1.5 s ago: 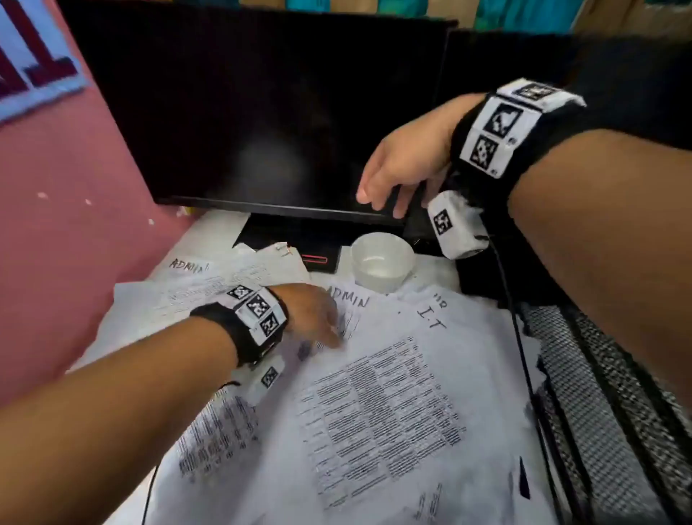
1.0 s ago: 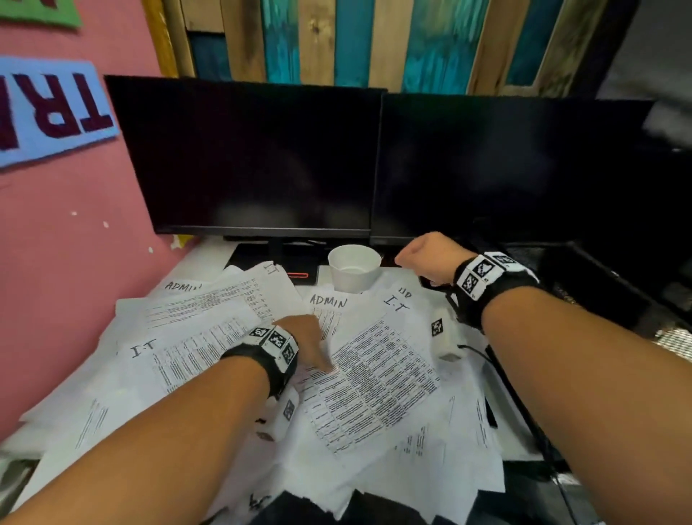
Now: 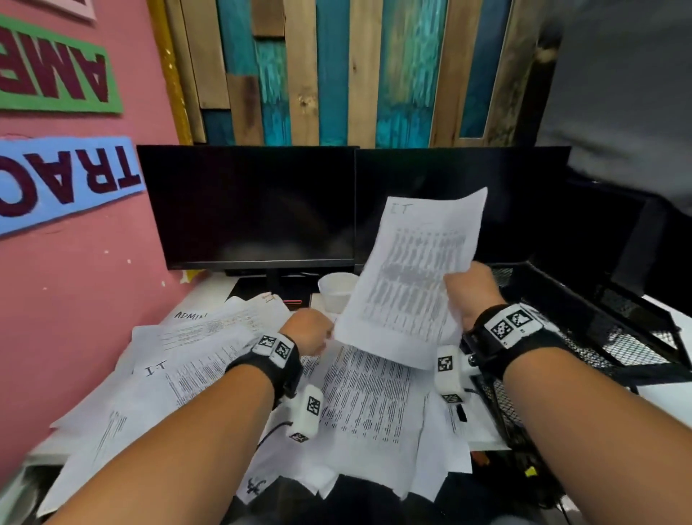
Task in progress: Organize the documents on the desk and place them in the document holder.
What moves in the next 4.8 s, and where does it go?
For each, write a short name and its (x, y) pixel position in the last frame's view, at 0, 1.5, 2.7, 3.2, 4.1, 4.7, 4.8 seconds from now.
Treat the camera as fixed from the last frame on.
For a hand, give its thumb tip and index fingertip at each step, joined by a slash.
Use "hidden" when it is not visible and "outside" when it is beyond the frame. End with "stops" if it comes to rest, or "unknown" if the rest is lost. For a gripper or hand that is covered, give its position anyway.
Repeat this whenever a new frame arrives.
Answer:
stack of printed papers starting with I.T sheet: (411, 276) (429, 285) (430, 282) (411, 282) (415, 309) (419, 311) (423, 310)
printed sheet marked HR: (368, 401) (391, 403) (353, 273) (396, 288) (411, 315) (415, 317) (418, 313)
printed sheet marked ADMIN: (319, 340) (319, 340) hidden hidden (320, 377) (316, 337) (311, 316)
left hand: (329, 333)/(333, 334) (353, 376)/(341, 366) (329, 247)/(337, 243) (335, 253)/(342, 254) (319, 340)/(294, 323) (298, 306)/(299, 299) (280, 288)/(283, 284)
right hand: (448, 280)/(436, 274) (457, 276)/(443, 278) (450, 285)/(433, 264) (438, 278)/(421, 271) (455, 301)/(434, 284) (462, 306)/(441, 286) (465, 302)/(447, 281)

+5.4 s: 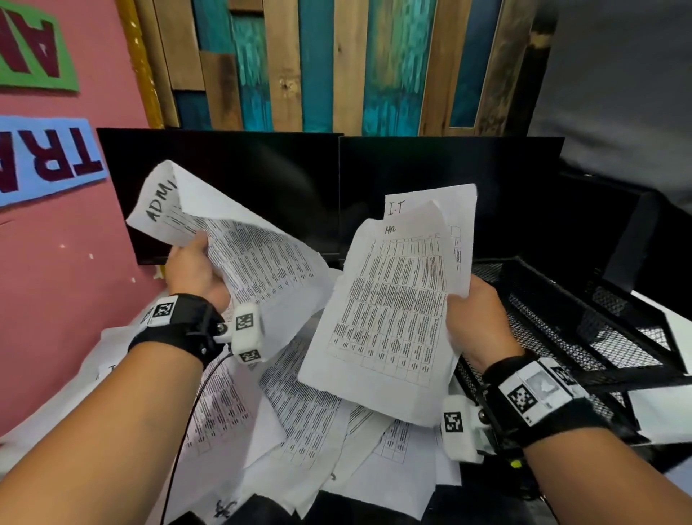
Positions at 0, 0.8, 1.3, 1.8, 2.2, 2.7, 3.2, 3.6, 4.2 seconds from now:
stack of printed papers starting with I.T sheet: (398, 303) (394, 314) (383, 322) (350, 332) (356, 344) (346, 350) (354, 356) (369, 329) (382, 305)
printed sheet marked HR: (387, 312) (387, 323) (378, 333) hidden hidden hidden hidden hidden hidden
printed sheet marked ADMIN: (247, 258) (229, 232) (264, 234) (331, 331) (348, 347) (339, 354) (349, 357) (363, 332) (378, 311)
printed sheet marked I.T: (216, 411) (216, 411) (216, 411) (216, 411) (216, 411) (186, 415) (192, 410) (217, 334) (254, 303)
left hand: (219, 239)/(214, 231) (189, 214)/(185, 205) (223, 228)/(222, 221) (294, 282)/(299, 278) (246, 326)/(241, 328) (205, 370)/(150, 340) (161, 371)/(144, 350) (166, 266)/(171, 269) (258, 230)/(266, 233)
right hand: (453, 298)/(433, 274) (452, 307)/(427, 289) (432, 304)/(414, 281) (395, 285)/(381, 286) (394, 329)/(387, 311) (386, 334)/(378, 313) (395, 336)/(388, 319) (406, 324)/(399, 306) (420, 300)/(410, 282)

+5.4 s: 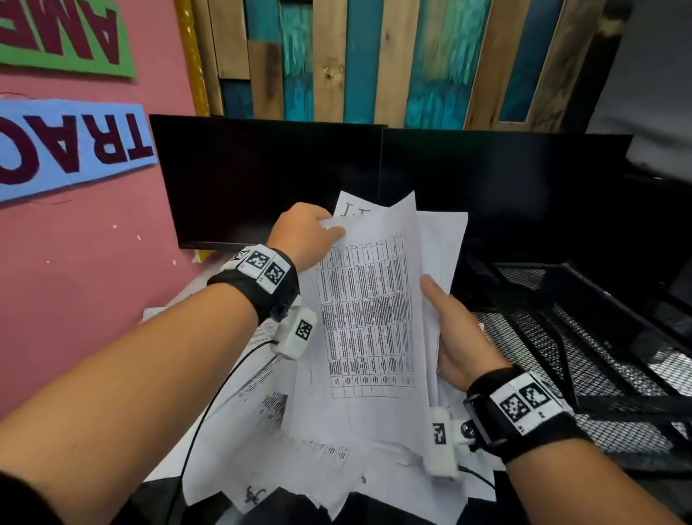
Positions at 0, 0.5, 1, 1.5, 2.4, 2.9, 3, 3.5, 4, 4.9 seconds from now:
stack of printed papers starting with I.T sheet: (378, 319) (393, 326) (397, 331) (382, 313) (377, 277) (369, 289) (367, 295) (365, 296) (322, 258) (609, 244)
printed sheet marked I.T: (365, 319) (389, 326) (392, 331) (373, 318) hidden hidden hidden hidden hidden hidden
worn printed sheet with table: (258, 316) (258, 316) (236, 322) (326, 278) (382, 277) hidden hidden hidden hidden hidden
left hand: (341, 227)/(334, 240) (302, 281)/(296, 266) (305, 365)/(304, 328) (364, 242)/(348, 219) (328, 258)/(327, 247) (324, 265)/(322, 246) (329, 272)/(328, 253) (319, 259)/(333, 256) (297, 263)/(297, 252) (306, 371)/(308, 382)
right hand: (419, 271)/(405, 272) (440, 339)/(420, 322) (445, 341)/(426, 325) (413, 313)/(400, 291) (414, 275)/(415, 252) (424, 287)/(426, 259) (422, 293)/(417, 268) (413, 329)/(411, 303) (397, 309)/(416, 297) (650, 295)/(641, 284)

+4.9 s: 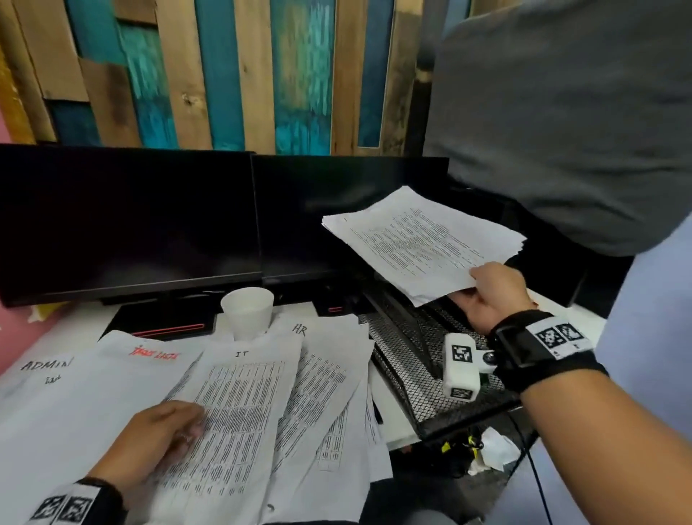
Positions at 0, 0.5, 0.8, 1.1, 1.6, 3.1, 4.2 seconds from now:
stack of printed papers starting with I.T sheet: (422, 244) (445, 300) (438, 297) (397, 317) stops
stack of printed papers starting with IT sheet: (227, 422) (227, 422) (227, 422) (227, 422) (218, 432) (284, 379) (284, 389)
sheet with red Task List heading: (97, 406) (97, 406) (97, 406) (97, 406) (97, 406) (130, 367) (184, 399)
left hand: (198, 414)/(202, 425) (199, 406)/(203, 417) (198, 406)/(203, 415) (201, 404)/(205, 414) (194, 397)/(201, 406) (131, 377)/(130, 386) (168, 418)/(144, 383)
right hand: (468, 276)/(464, 269) (496, 322)/(489, 308) (486, 293)/(494, 284) (411, 261)/(405, 249) (267, 391)/(285, 386) (331, 358)/(316, 348) (351, 366)/(329, 361)

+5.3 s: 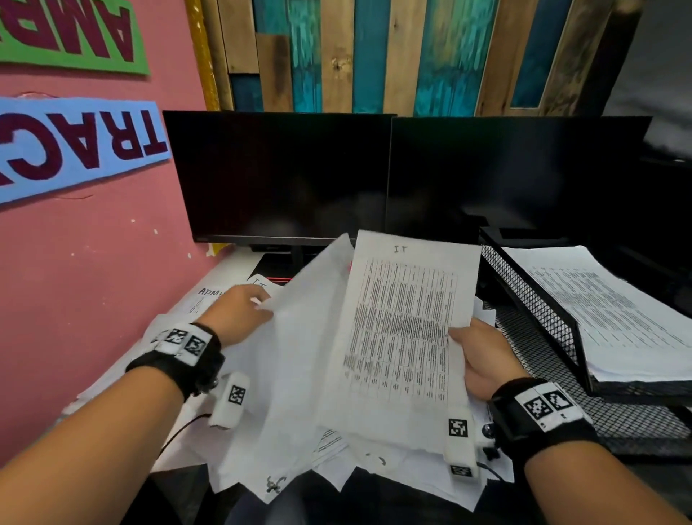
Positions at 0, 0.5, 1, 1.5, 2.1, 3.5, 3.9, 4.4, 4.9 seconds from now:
stack of printed papers starting with IT sheet: (402, 336) (370, 326) (426, 357) (432, 354) (393, 324) (401, 356) (401, 353) (413, 350) (410, 353)
second printed sheet marked HR: hidden hidden (336, 348) (341, 345) (327, 283) hidden hidden hidden hidden
printed sheet with faint Task list heading: hidden hidden (161, 363) (161, 363) (161, 363) (282, 303) (288, 323) (285, 348) (282, 353)
left hand: (272, 313)/(271, 311) (304, 309)/(322, 315) (348, 372)/(329, 351) (320, 333)/(320, 331) (301, 318)/(315, 322) (242, 276)/(246, 291) (251, 296)/(235, 313) (231, 331)/(243, 317) (238, 343)/(227, 341)
right hand: (450, 336)/(437, 323) (421, 333)/(412, 319) (486, 352)/(466, 338) (489, 356)/(469, 341) (445, 334)/(436, 321) (449, 347)/(438, 334) (444, 346)/(439, 338) (460, 346)/(449, 332) (458, 347)/(447, 332)

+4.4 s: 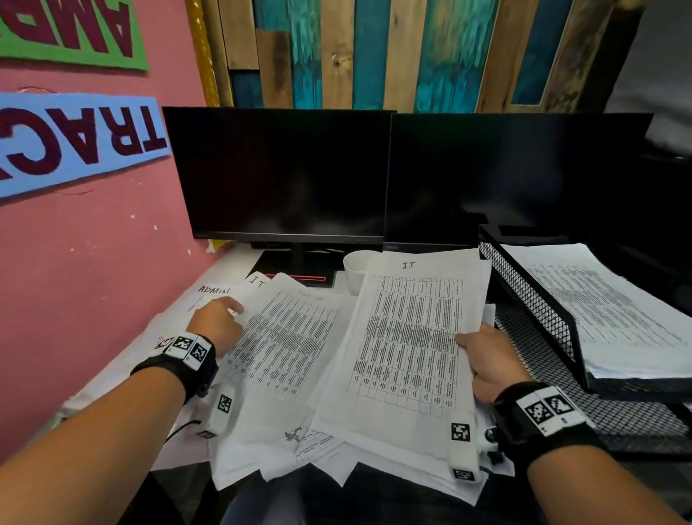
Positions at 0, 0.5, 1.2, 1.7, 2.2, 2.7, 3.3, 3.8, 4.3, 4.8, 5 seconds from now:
stack of printed papers starting with IT sheet: (411, 346) (408, 350) (399, 351) (409, 372) (387, 365) (395, 357) (395, 350) (392, 351) (401, 323) (392, 261) (388, 262)
printed sheet with faint Task list heading: (283, 344) (281, 349) (259, 249) (359, 336) (380, 363) (389, 357) (390, 347) (384, 348) (408, 319) hidden hidden
printed sheet with black TASKLIST heading: (252, 326) (252, 326) (252, 326) (252, 326) (252, 326) (271, 357) (274, 325) (250, 315) (331, 295) (387, 265) (384, 267)
left hand: (230, 327)/(242, 313) (237, 339)/(226, 337) (200, 262)/(213, 253) (310, 346)/(323, 337) (285, 323)/(283, 320) (261, 354)/(223, 315) (242, 304)/(228, 292) (214, 278)/(220, 294) (291, 284)/(301, 287) (337, 264)/(335, 238) (342, 257)/(336, 235)
right hand: (458, 343)/(447, 329) (456, 344)/(445, 329) (448, 342)/(434, 327) (452, 322)/(429, 326) (447, 361)/(430, 340) (456, 349)/(439, 328) (454, 341)/(435, 317) (451, 340)/(432, 316) (437, 309)/(423, 291) (450, 269)/(448, 244) (432, 260)/(446, 241)

